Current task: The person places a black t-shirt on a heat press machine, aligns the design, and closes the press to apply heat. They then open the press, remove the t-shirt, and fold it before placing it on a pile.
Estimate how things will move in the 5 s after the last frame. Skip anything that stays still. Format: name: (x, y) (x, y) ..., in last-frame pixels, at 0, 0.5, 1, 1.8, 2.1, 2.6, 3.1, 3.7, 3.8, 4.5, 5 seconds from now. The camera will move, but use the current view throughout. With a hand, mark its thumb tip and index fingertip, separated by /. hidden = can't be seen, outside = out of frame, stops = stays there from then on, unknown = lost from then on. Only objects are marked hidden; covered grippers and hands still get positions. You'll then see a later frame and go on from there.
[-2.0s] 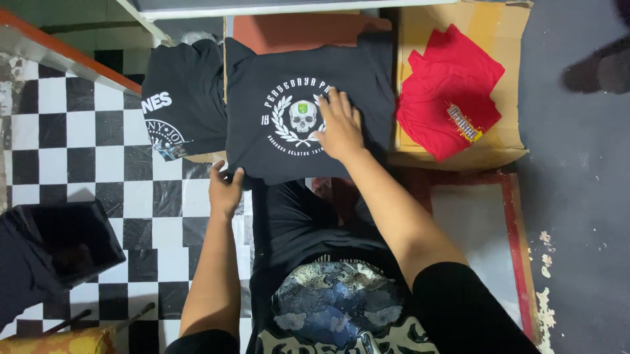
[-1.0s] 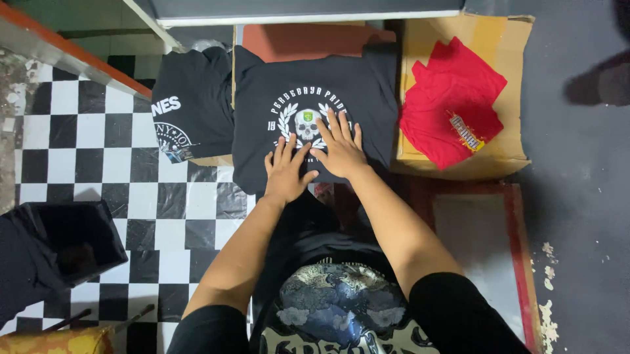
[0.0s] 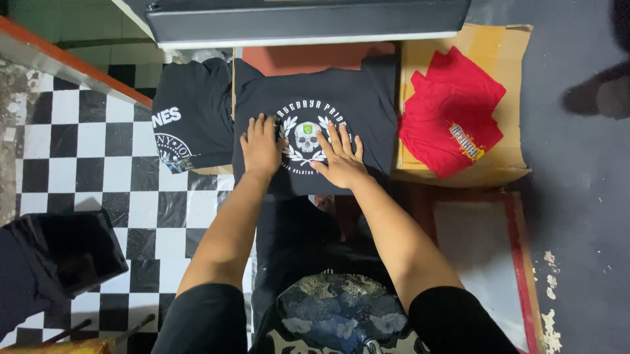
black t-shirt with skull print: (308, 139) (309, 142) (309, 143) (306, 131) (307, 131) (307, 149) (308, 168) (316, 208) (313, 195) (319, 106) (319, 114)
left hand: (286, 143)/(272, 118) (305, 166)/(282, 135) (268, 143)/(252, 131) (244, 156)/(230, 158) (246, 156)/(230, 157) (245, 174)/(227, 174) (225, 186)/(223, 192) (231, 200)/(230, 197) (207, 182)/(210, 181) (262, 133)/(238, 123) (247, 132)/(238, 138)
right hand: (313, 161)/(320, 133) (313, 148)/(317, 123) (369, 148)/(376, 135) (379, 148)/(390, 148) (380, 148)/(390, 149) (379, 168)/(389, 169) (396, 180)/(399, 179) (395, 176)/(409, 153) (412, 160)/(418, 133) (383, 133)/(396, 120) (399, 118)/(403, 121)

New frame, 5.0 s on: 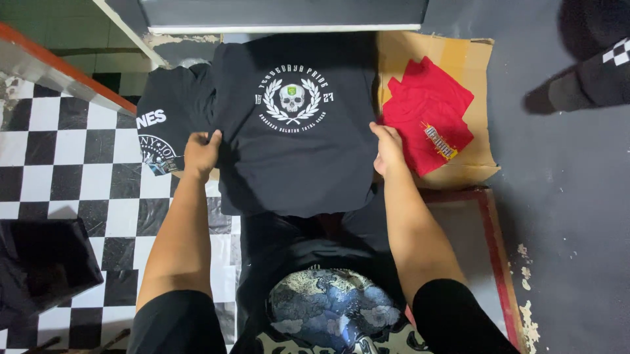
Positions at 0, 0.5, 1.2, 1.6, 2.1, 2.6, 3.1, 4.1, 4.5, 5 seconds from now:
black t-shirt with skull print: (292, 115) (297, 118) (299, 125) (299, 132) (295, 132) (292, 136) (298, 133) (298, 125) stops
left hand: (220, 132)/(211, 138) (211, 136)/(207, 145) (216, 154)/(205, 160) (220, 177)/(212, 184) (213, 179)/(206, 188) (210, 195)/(197, 204) (261, 159)/(248, 142) (292, 152)/(277, 131) (290, 154)/(275, 134) (299, 169)/(283, 144)
right hand: (369, 120)/(374, 124) (377, 139)/(387, 141) (373, 159)/(383, 160) (358, 177)/(370, 176) (356, 177)/(364, 170) (362, 202)/(370, 188) (322, 148)/(328, 126) (373, 83)/(377, 75) (387, 89)/(387, 86) (324, 136)/(331, 114)

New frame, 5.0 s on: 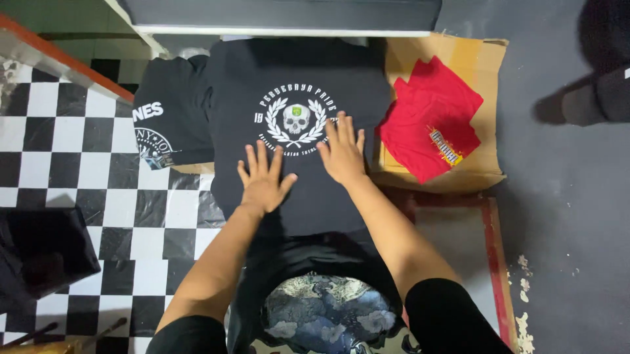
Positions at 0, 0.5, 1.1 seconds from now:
left hand: (293, 176)/(279, 150) (342, 200)/(340, 193) (227, 163)/(209, 156)
right hand: (320, 144)/(329, 121) (352, 155)/(354, 151) (380, 156)/(383, 151)

